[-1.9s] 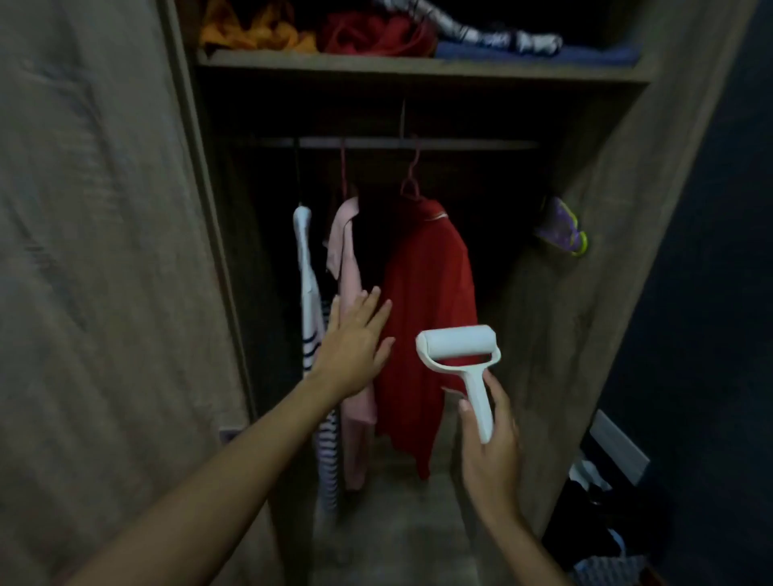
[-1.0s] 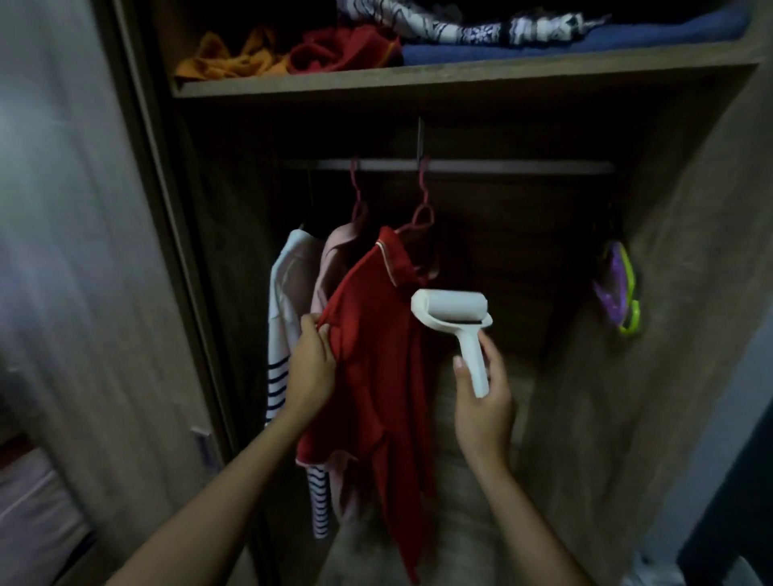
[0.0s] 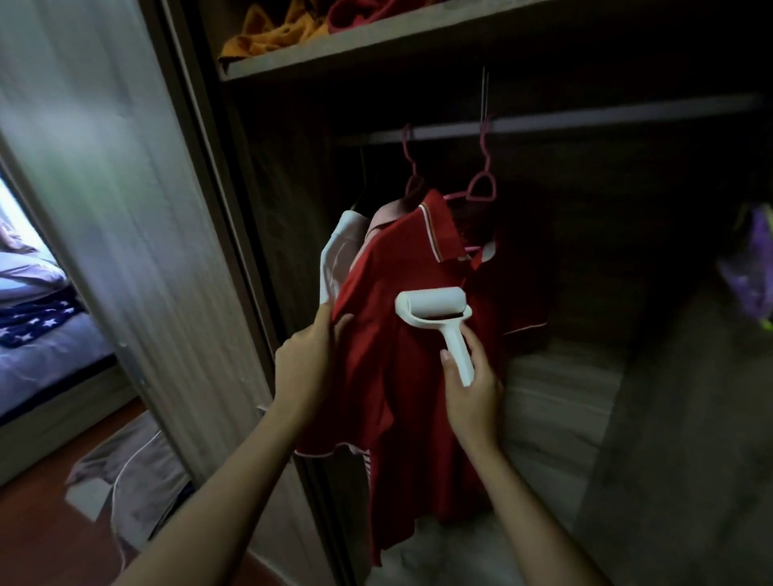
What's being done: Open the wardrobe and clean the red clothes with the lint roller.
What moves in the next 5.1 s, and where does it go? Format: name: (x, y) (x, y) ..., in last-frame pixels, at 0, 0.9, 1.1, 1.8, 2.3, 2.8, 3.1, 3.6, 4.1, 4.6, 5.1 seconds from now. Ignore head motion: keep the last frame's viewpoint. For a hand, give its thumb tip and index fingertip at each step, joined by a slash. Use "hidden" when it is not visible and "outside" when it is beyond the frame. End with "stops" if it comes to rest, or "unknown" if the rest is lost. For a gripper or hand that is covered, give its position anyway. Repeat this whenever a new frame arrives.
white lint roller: (442, 320) (419, 459) (440, 438) (473, 409) (482, 356) (529, 274) (503, 305) (529, 269) (505, 344) (500, 374) (444, 435)
red polo shirt with white trim: (408, 362) (428, 336) (433, 333) (444, 344) (441, 341) (452, 345) (447, 348) (443, 342) (431, 331) (430, 330) (440, 328)
left hand: (346, 320)/(330, 318) (353, 345)/(338, 341) (357, 350)/(347, 344) (388, 365)/(367, 354) (391, 356)/(379, 352) (386, 346)/(388, 335) (382, 343)/(380, 345) (373, 342)/(368, 344) (368, 347)/(368, 340) (357, 349)/(358, 341) (348, 355)/(343, 357)
right hand: (446, 353)/(460, 326) (421, 484)/(431, 458) (444, 464)/(452, 448) (484, 435)/(486, 421) (497, 382)/(497, 367) (536, 300)/(539, 289) (509, 329)/(510, 319) (535, 297)/(539, 288) (515, 370)/(516, 362) (507, 402)/(509, 391) (462, 459)/(463, 443)

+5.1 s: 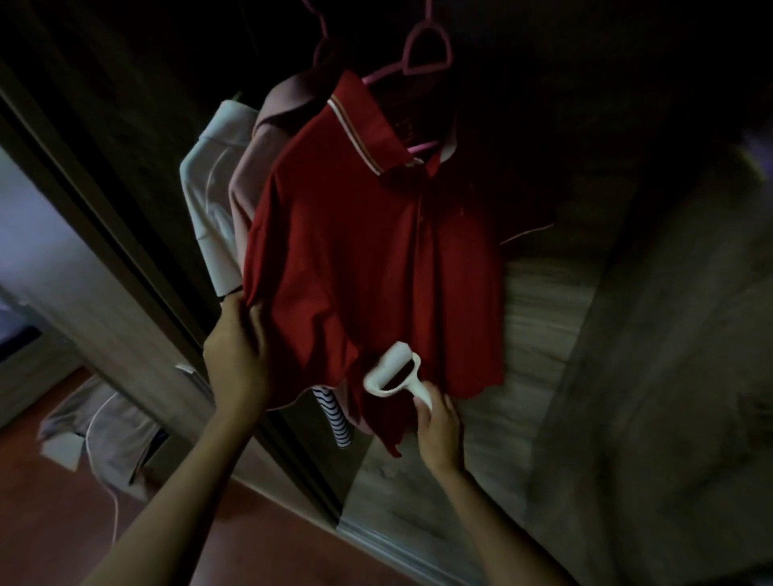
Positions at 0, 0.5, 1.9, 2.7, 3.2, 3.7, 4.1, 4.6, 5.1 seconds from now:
white lint roller: (397, 376) (422, 373) (377, 296) (428, 350) (398, 507) outside hidden hidden hidden
red polo shirt with white trim: (377, 260) (377, 265) (369, 271) (380, 280) (484, 211) stops
left hand: (254, 305)/(251, 306) (253, 311)/(250, 298) (245, 327)/(247, 322) (280, 340)/(274, 331) (306, 432)/(301, 376) outside unknown
right hand: (417, 399)/(418, 383) (442, 396)/(446, 380) (398, 341)/(409, 313) (443, 395)/(458, 367) (411, 553)/(442, 518) outside unknown

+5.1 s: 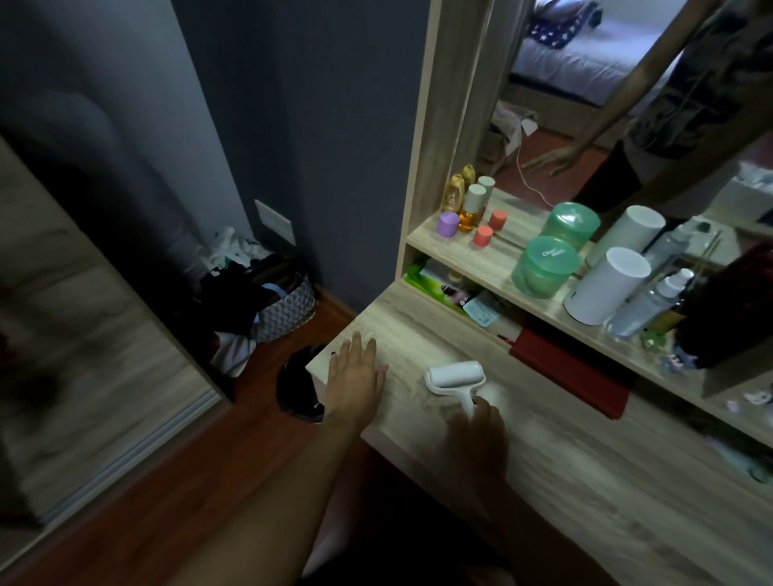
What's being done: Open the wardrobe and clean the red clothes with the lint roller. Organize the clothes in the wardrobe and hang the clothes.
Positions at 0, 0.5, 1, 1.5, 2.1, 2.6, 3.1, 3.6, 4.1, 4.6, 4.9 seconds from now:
left hand: (383, 361)/(370, 334) (301, 339)/(285, 312) outside unknown
right hand: (455, 406)/(475, 401) (388, 377)/(404, 346) outside unknown

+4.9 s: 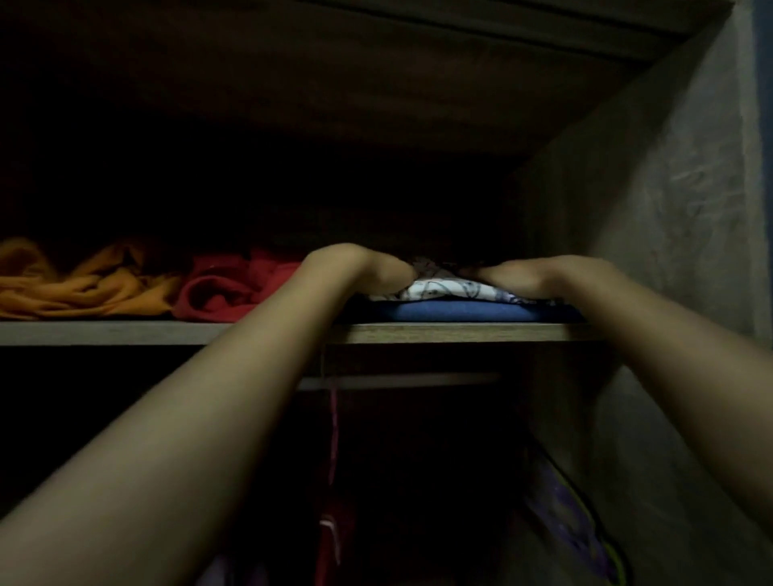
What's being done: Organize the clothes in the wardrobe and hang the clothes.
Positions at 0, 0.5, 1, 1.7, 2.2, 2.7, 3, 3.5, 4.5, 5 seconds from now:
black and white patterned cloth: (444, 288) (469, 281) stops
red polo shirt with yellow trim: (232, 288) (274, 293) (277, 261) (260, 128) (376, 99) (575, 426) outside hidden hidden hidden
left hand: (417, 280)/(407, 299) (307, 296)/(283, 245) (250, 263)/(254, 202) (245, 167)/(173, 41) (358, 211)/(292, 41) (599, 467)/(533, 331) outside outside outside outside
right hand: (458, 268)/(451, 279) (322, 260)/(328, 201) (284, 278)/(287, 257) (267, 157)/(337, 117) (353, 176)/(461, 138) (580, 491)/(749, 286) outside unknown

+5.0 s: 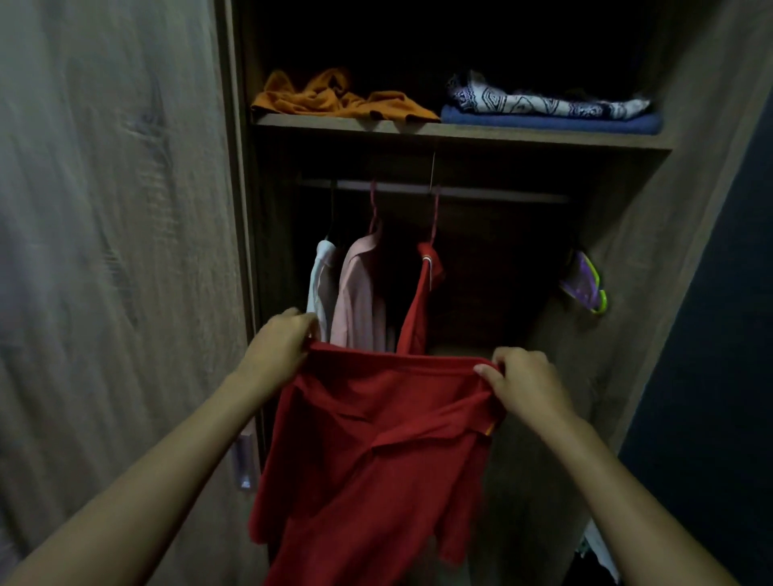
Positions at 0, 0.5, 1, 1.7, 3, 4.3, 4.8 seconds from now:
red polo shirt with yellow trim: (380, 459) (397, 447) (411, 391) (408, 364) (389, 438) (405, 470) (391, 457)
purple plastic hanger: (581, 282) (581, 282) (581, 282) hidden (526, 392) (459, 384) (456, 362)
left hand: (306, 346)/(313, 338) (357, 388)/(380, 346) (439, 285)/(427, 294) (429, 277)/(414, 292) (419, 337)/(415, 339) (392, 345)/(387, 350) (370, 390)/(355, 397)
right hand: (476, 364)/(497, 379) (515, 354)/(500, 346) (531, 313)/(530, 308) (575, 269)/(575, 255) (564, 379)/(543, 383) (409, 378)/(405, 383) (409, 357)/(407, 364)

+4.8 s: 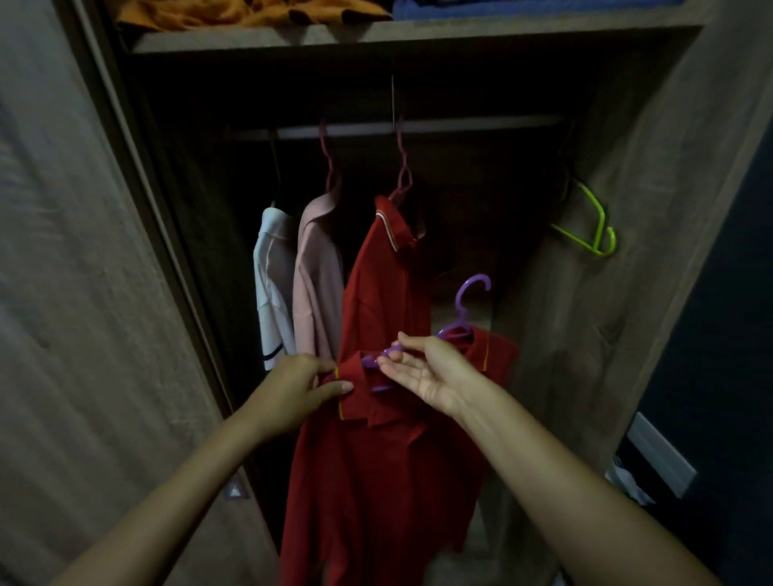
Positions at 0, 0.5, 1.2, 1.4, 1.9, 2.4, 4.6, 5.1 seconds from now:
red polo shirt with yellow trim: (386, 459) (406, 460) (434, 452) (454, 405) (487, 286) (464, 293) (454, 291) (454, 291)
purple plastic hanger: (449, 332) (436, 324) (480, 303) (492, 266) (468, 134) (451, 139) stops
orange shirt: (248, 12) (248, 12) (248, 12) (248, 12) (248, 12) (248, 12) (310, 264) (318, 330)
left hand: (352, 385)/(336, 396) (390, 373)/(382, 376) (438, 401)/(442, 358) (461, 359)/(460, 321) (403, 240)/(389, 193) (401, 259)/(390, 205) (231, 234)/(242, 217) unknown
right hand: (393, 338)/(392, 346) (387, 342)/(389, 356) (438, 333)/(433, 337) (466, 308)/(456, 316) (480, 180)/(476, 174) (462, 195)/(455, 191) (385, 266)/(355, 235) (413, 324)/(402, 317)

